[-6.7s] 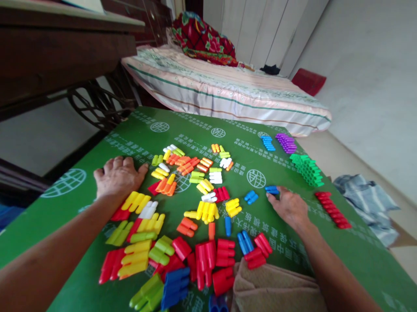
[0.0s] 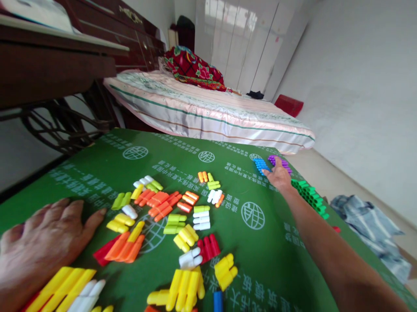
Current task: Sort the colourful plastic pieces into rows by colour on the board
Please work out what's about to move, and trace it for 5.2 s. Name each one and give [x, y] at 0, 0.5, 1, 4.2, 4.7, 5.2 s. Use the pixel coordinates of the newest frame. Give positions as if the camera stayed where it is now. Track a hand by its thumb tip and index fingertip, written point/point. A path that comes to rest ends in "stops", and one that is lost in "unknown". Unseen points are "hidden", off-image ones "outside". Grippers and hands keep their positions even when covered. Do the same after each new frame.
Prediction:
wide blue plastic piece: hidden outside outside [260, 160] stops
right hand: [264, 170]/[275, 158] [233, 286]/[224, 279] outside [257, 162]/[265, 162] [264, 154]/[269, 160] [272, 165]/[272, 169]

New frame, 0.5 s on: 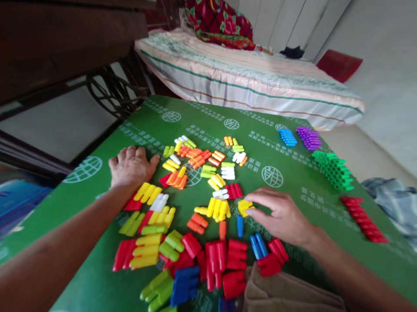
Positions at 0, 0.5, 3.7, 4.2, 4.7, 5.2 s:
wide blue plastic piece: [184, 285] [176, 299] [283, 128] stops
right hand: [248, 209]/[242, 205] [182, 303]/[180, 296] [279, 131]/[288, 132] [288, 123]/[293, 129] [295, 133]/[295, 137] [262, 226]/[260, 223]

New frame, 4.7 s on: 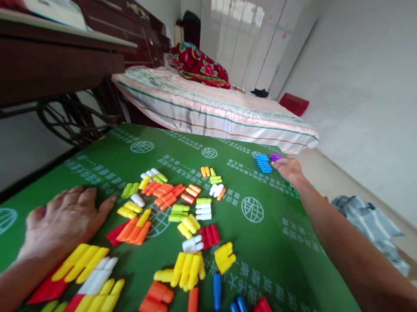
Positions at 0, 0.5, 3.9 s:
right hand: [272, 163]/[273, 166] [249, 290]/[247, 284] [247, 216]/[244, 220]

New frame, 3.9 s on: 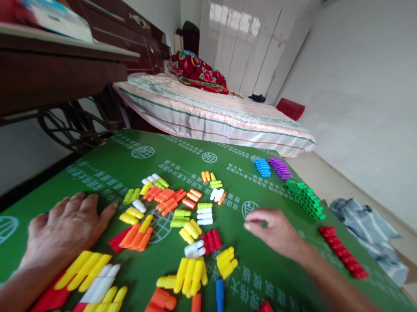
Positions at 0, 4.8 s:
right hand: [248, 222]/[245, 225] [254, 179]/[257, 185]

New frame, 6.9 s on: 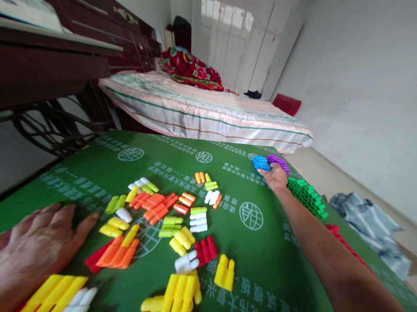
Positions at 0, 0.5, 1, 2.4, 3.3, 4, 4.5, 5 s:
right hand: [260, 169]/[270, 165] [263, 218]/[261, 215] outside outside outside outside outside outside

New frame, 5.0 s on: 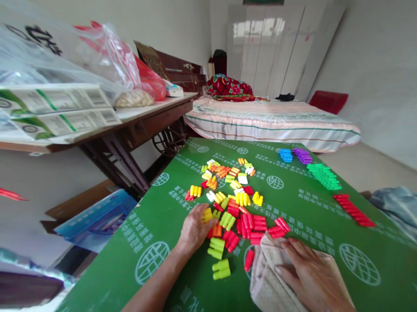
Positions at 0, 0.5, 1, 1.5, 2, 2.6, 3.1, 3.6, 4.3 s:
lime green plastic piece: [227, 221] [227, 221] [227, 221] [226, 219] [270, 197] [278, 202] [284, 180] [290, 166] [291, 166]
yellow three-prong piece: [207, 215] [202, 215] [197, 213] stops
left hand: [215, 218]/[208, 205] [207, 218]/[204, 207] [186, 204]/[185, 198] [184, 189]/[180, 185] [189, 179]/[181, 177] stops
right hand: [282, 264]/[279, 246] [285, 265]/[281, 245] [243, 233]/[235, 230] [231, 226]/[225, 229] [268, 200]/[268, 186] [278, 206]/[276, 198] [282, 183]/[282, 179] [288, 168]/[294, 161] [288, 167]/[295, 162]

